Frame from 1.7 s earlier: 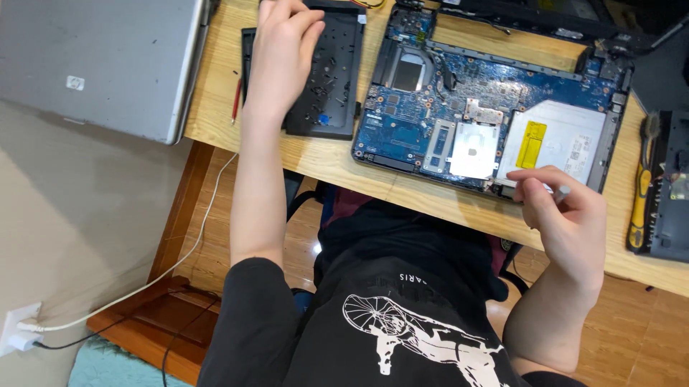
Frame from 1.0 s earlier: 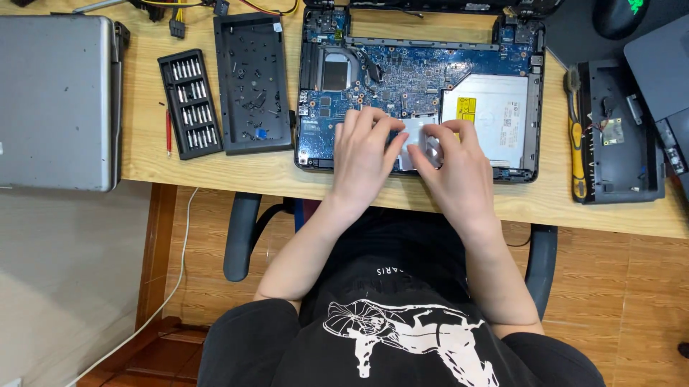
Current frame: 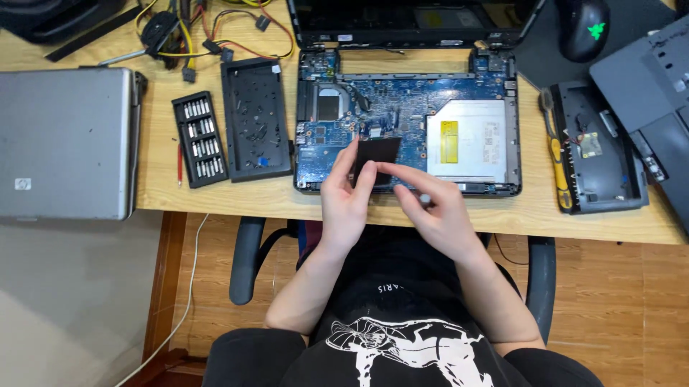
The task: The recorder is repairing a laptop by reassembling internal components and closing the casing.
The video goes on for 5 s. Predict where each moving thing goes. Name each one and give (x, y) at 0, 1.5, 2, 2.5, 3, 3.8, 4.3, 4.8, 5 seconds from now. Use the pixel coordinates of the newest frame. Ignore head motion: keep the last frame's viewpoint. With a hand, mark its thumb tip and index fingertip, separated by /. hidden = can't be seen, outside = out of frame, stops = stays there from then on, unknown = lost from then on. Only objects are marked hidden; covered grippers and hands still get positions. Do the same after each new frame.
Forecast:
silver metal plate with black underside: (377, 159) (411, 200) (401, 192) (408, 190) (419, 196) (441, 198) (447, 200) (450, 211) (460, 208)
small blue circuit board: hidden (403, 171) (622, 144) (605, 147) stops
black laptop palmrest cover: (651, 108) (651, 108) (651, 108) (651, 108) outside outside outside stops
silver precision screwdriver: (425, 200) (462, 181) (679, 178) outside outside outside (670, 246) (485, 223) (491, 219)
left hand: (379, 168)/(367, 135) (403, 184)/(406, 181) (385, 161)/(392, 166) (387, 150)/(393, 164) (397, 151)/(403, 167) (417, 153)/(422, 168) (436, 172)/(439, 175) (412, 170)/(417, 173) (433, 187)/(440, 177)
right hand: (397, 190)/(387, 166) (427, 177)/(428, 160) (639, 154)/(644, 145) (667, 162)/(688, 161) outside outside outside/(676, 202) (455, 220)/(456, 214) (461, 213)/(461, 208)

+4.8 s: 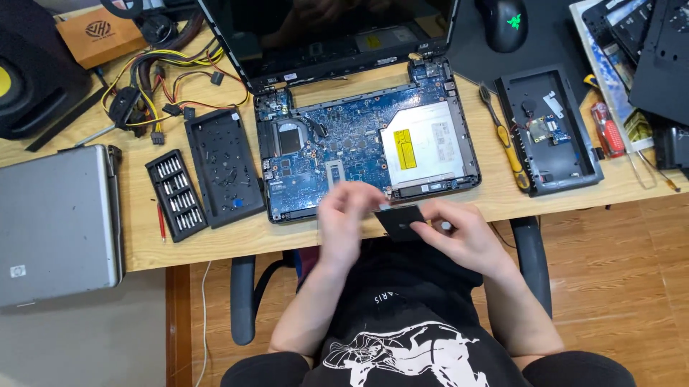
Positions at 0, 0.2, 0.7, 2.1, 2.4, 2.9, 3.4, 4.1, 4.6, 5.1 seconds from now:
silver metal plate with black underside: (402, 223) (407, 218) (408, 219) (414, 215) (412, 216) (571, 142) (547, 149) stops
silver precision screwdriver: (445, 226) (449, 221) (449, 221) (464, 230) (462, 230) (617, 161) (516, 171) (383, 184) (388, 195) (406, 200)
left hand: (365, 191)/(370, 193) (384, 203)/(387, 193) (394, 203)/(396, 196) (383, 199)/(388, 197) (380, 196)/(387, 199) (326, 177)/(334, 186) (379, 213)/(369, 174) (381, 205)/(371, 184) (359, 199)/(359, 192) (367, 205)/(370, 199)
right hand: (417, 229)/(417, 222) (421, 220)/(420, 217) (418, 223)/(416, 217) (424, 223)/(427, 214) (422, 222)/(424, 214) (580, 150)/(600, 139) (437, 179)/(430, 171) (403, 192)/(400, 182) (416, 199)/(412, 191) (420, 203)/(417, 188)

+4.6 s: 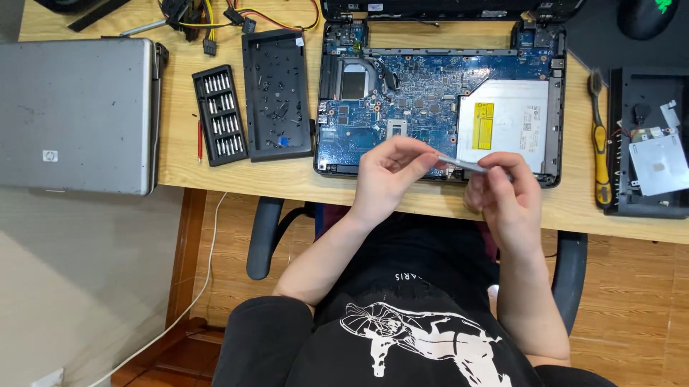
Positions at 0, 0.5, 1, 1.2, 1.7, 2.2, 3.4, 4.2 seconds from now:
silver precision screwdriver: (461, 163) (478, 174) (502, 159) (502, 159) (495, 162) (498, 179) (653, 145) (484, 174)
left hand: (430, 159)/(431, 151) (434, 168)/(438, 162) (401, 92)/(396, 73) (390, 74)/(383, 70) (296, 50)/(303, 48) (446, 183)/(449, 140) (478, 187)/(492, 153) (482, 189)/(480, 172)
right hand: (489, 175)/(486, 165) (491, 181)/(492, 163) (513, 170)/(506, 154) (513, 171)/(509, 156) (510, 173)/(504, 160) (511, 182)/(516, 169) (661, 164)/(670, 166) (503, 188)/(505, 191)

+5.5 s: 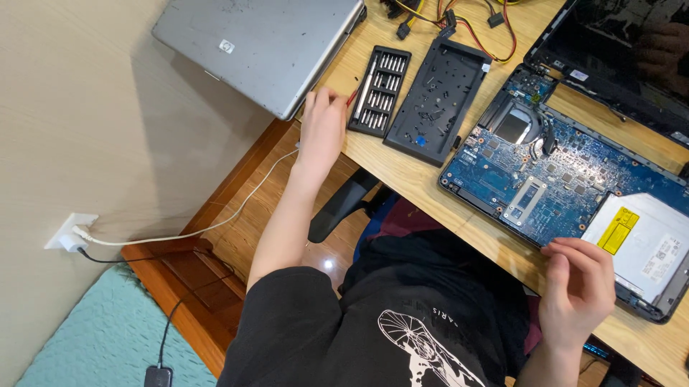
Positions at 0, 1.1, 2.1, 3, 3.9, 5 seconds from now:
thin red screwdriver: (351, 98) (655, 255) (666, 216) (639, 198) (655, 229) (590, 201)
left hand: (345, 107)/(344, 100) (556, 248)/(577, 230) (558, 275)/(588, 244) (557, 273)/(582, 244) (549, 275)/(575, 248) (551, 274)/(575, 250)
right hand: (560, 252)/(553, 252) (667, 266)/(646, 259) (640, 212)/(633, 207) (611, 200)/(609, 199) (627, 226)/(616, 223) (576, 222)/(585, 215)

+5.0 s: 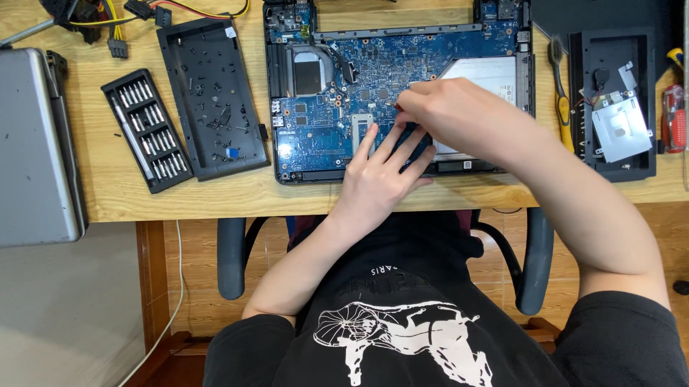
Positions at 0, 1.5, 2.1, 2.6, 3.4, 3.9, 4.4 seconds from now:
black Dell laptop: (401, 102) (401, 102) (401, 102) (401, 102) (411, 90) (417, 69) (433, 53)
silver optical drive with yellow label: (474, 105) (471, 106) (523, 107) (547, 96) stops
thin red screwdriver: (401, 108) (439, 138) hidden hidden hidden (541, 187) hidden
left hand: (428, 184)/(430, 150) (426, 180)/(430, 143) (426, 181)/(429, 145) (408, 188)/(412, 155) (424, 217)/(441, 208) (452, 24)/outside outside
right hand: (414, 123)/(417, 110) (435, 146)/(440, 126) (506, 110)/(504, 106) unknown

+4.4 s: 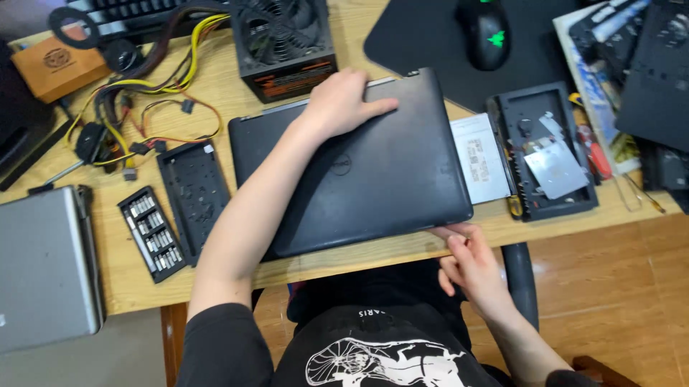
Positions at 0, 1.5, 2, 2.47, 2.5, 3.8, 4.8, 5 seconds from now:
black Dell laptop: (350, 163) (412, 294) (412, 240) (379, 180) (372, 179) (280, 202) (348, 214) (349, 205)
silver optical drive with yellow label: (479, 159) (516, 194) hidden hidden hidden (530, 161) (573, 242) (577, 249)
left hand: (396, 108)/(366, 93) (290, 337)/(237, 268) (291, 274)/(275, 240) (289, 243)/(268, 214) (287, 242)/(265, 211) (219, 311)/(179, 250) (398, 158)/(403, 137) (392, 153)/(388, 132)
right hand: (456, 239)/(446, 227) (603, 259)/(584, 187) unknown

